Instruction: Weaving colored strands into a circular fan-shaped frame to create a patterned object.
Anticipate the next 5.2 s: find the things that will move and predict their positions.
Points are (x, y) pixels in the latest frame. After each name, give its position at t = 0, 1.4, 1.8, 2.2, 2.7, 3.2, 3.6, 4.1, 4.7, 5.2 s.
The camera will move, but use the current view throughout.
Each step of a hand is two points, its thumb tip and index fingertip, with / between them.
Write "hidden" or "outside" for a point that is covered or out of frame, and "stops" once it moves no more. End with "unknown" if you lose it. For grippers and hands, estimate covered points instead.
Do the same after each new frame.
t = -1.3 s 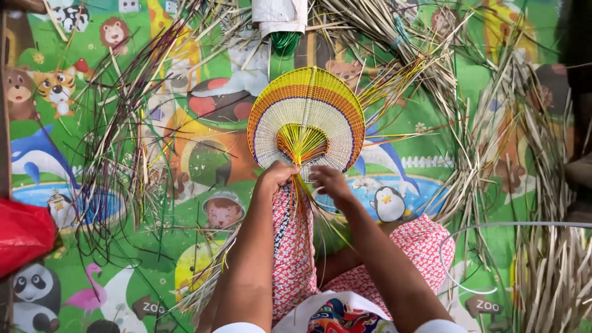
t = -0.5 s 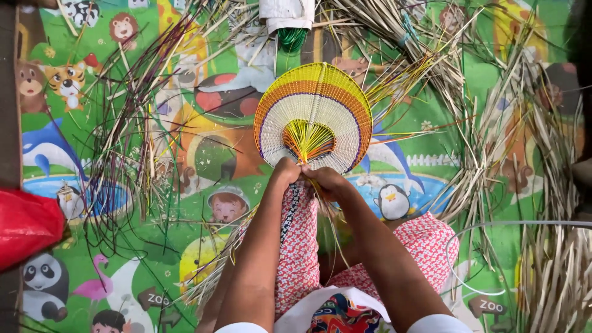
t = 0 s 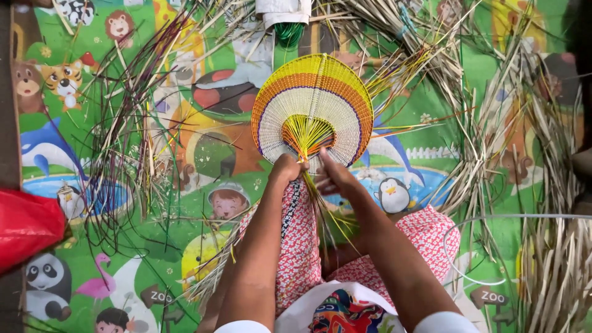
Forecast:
left hand: (308, 168)/(299, 174) (287, 171)/(294, 168) (289, 168)/(289, 170) (304, 157)/(297, 161) (325, 128)/(331, 140) (291, 162)/(291, 163) (290, 183)/(285, 194) (297, 172)/(300, 181) (299, 154)/(300, 161) (212, 148)/(177, 173)
right hand: (323, 147)/(327, 175) (304, 167)/(301, 175) (303, 168)/(300, 173) (300, 177)/(296, 175) (301, 165)/(301, 174) (303, 168)/(304, 175) (302, 164)/(300, 170) (297, 159)/(302, 169) (299, 168)/(298, 175) (300, 170)/(300, 173)

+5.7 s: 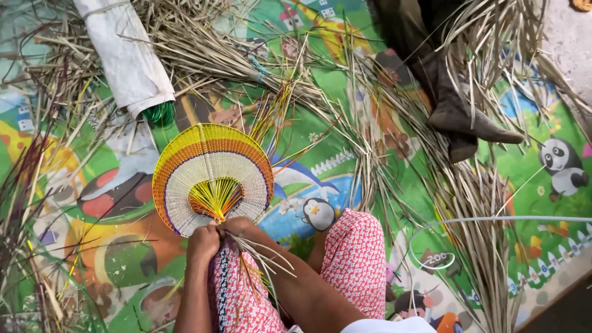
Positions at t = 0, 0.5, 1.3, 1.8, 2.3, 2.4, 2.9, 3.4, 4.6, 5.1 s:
round woven fan with yellow, orange and white bands: (213, 180) (210, 185) (205, 187) (208, 180) (205, 176) (205, 176) (203, 176) (201, 175) (201, 178) (202, 174)
right hand: (216, 233)/(220, 237) (214, 232)/(222, 238) (236, 270)/(241, 272) (220, 220)/(208, 214) (221, 241)/(220, 238) (222, 242)/(221, 239) (220, 237)/(222, 238) (206, 209)/(204, 221) (208, 293)/(213, 298) (210, 226)/(215, 222)

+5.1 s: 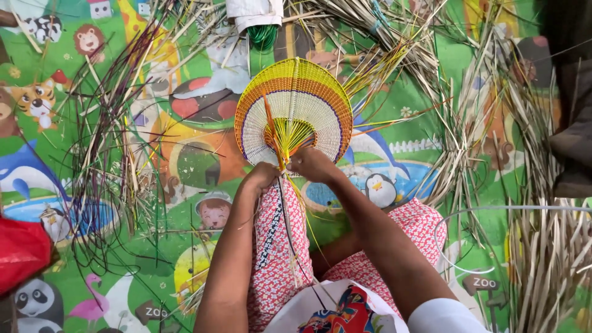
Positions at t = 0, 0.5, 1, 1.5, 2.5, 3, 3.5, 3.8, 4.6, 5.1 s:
left hand: (278, 173)/(278, 176) (280, 170)/(279, 175) (282, 175)/(283, 174) (286, 177)/(284, 180) (275, 180)/(275, 187) (255, 179)/(260, 171) (278, 175)/(276, 178) (286, 159)/(280, 164) (277, 167)/(279, 166) (299, 155)/(298, 147)
right hand: (289, 168)/(293, 166) (308, 195)/(298, 192) (283, 172)/(286, 182) (297, 153)/(292, 181) (285, 168)/(286, 178) (285, 175)/(286, 183) (286, 180)/(285, 182) (288, 181)/(283, 181) (287, 169)/(287, 177) (287, 172)/(286, 179)

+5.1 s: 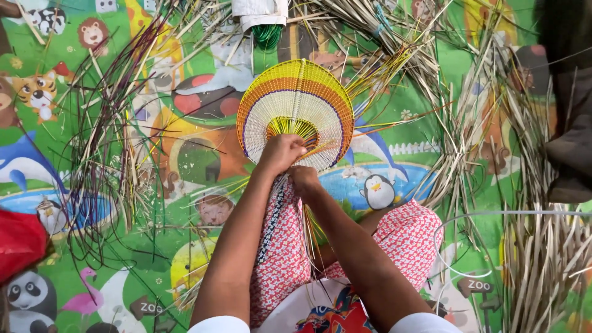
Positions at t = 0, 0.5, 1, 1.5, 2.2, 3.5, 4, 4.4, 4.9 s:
left hand: (303, 152)/(302, 144) (275, 164)/(274, 167) (282, 180)/(286, 183) (287, 152)/(292, 160) (289, 151)/(279, 158) (281, 174)/(279, 179) (288, 174)/(286, 176) (288, 169)/(284, 174) (287, 165)/(279, 174)
right hand: (290, 170)/(288, 176) (290, 166)/(290, 173) (287, 163)/(291, 174) (291, 165)/(294, 174) (288, 172)/(290, 174) (287, 186)/(292, 182) (291, 154)/(287, 164) (294, 172)/(291, 174) (274, 202)/(277, 203)

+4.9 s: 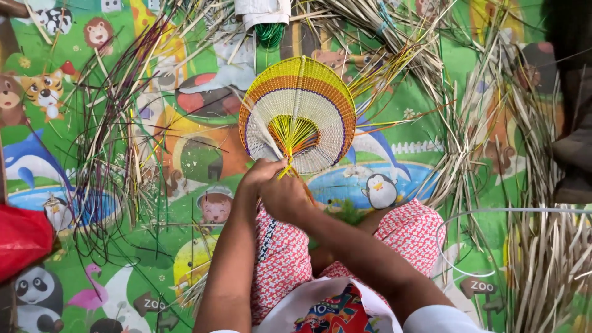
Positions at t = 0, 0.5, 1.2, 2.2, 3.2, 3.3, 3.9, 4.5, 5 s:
round woven fan with yellow, orange and white bands: (297, 115) (297, 116) (297, 114) (293, 119) (286, 105) (281, 105) (284, 108) (289, 100) (316, 65)
left hand: (286, 163)/(278, 173) (281, 171)/(281, 178) (287, 167)/(282, 175) (271, 178)/(271, 182) (274, 168)/(274, 168) (274, 165)/(275, 167) (282, 172)/(279, 172) (283, 165)/(283, 163) (320, 157)/(322, 160)
right hand: (273, 199)/(276, 201) (285, 154)/(289, 162) (309, 197)/(296, 200) (275, 166)/(270, 183) (283, 165)/(284, 168) (285, 165)/(284, 167) (287, 172)/(287, 171) (291, 166)/(290, 168) (334, 143)/(334, 156)

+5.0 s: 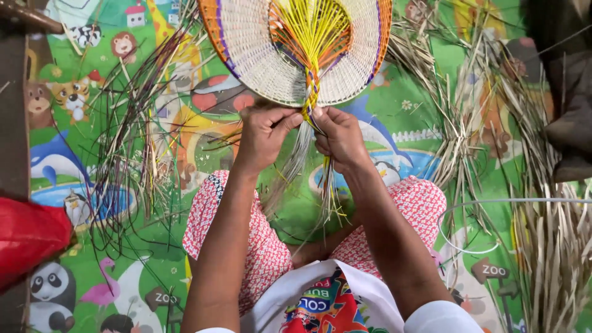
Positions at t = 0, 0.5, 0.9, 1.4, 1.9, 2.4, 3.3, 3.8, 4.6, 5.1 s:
round woven fan with yellow, orange and white bands: (296, 32) (294, 42) (234, 64) (257, 75) (278, 50) (250, 45) (247, 29) (245, 69) (245, 96) (240, 114)
left hand: (301, 114)/(303, 118) (321, 159)/(323, 155) (312, 164)/(311, 141) (343, 197)/(339, 181) (350, 168)/(355, 166) (317, 156)/(329, 149) (313, 131)/(317, 129) unknown
right hand: (316, 109)/(316, 121) (343, 120)/(344, 137) (327, 152)/(334, 163) (360, 195)/(364, 137) (349, 151)/(350, 141) (393, 115)/(381, 132) (316, 183)/(349, 113) (347, 203)/(345, 196) (342, 209)/(345, 205) (302, 201)/(299, 190)

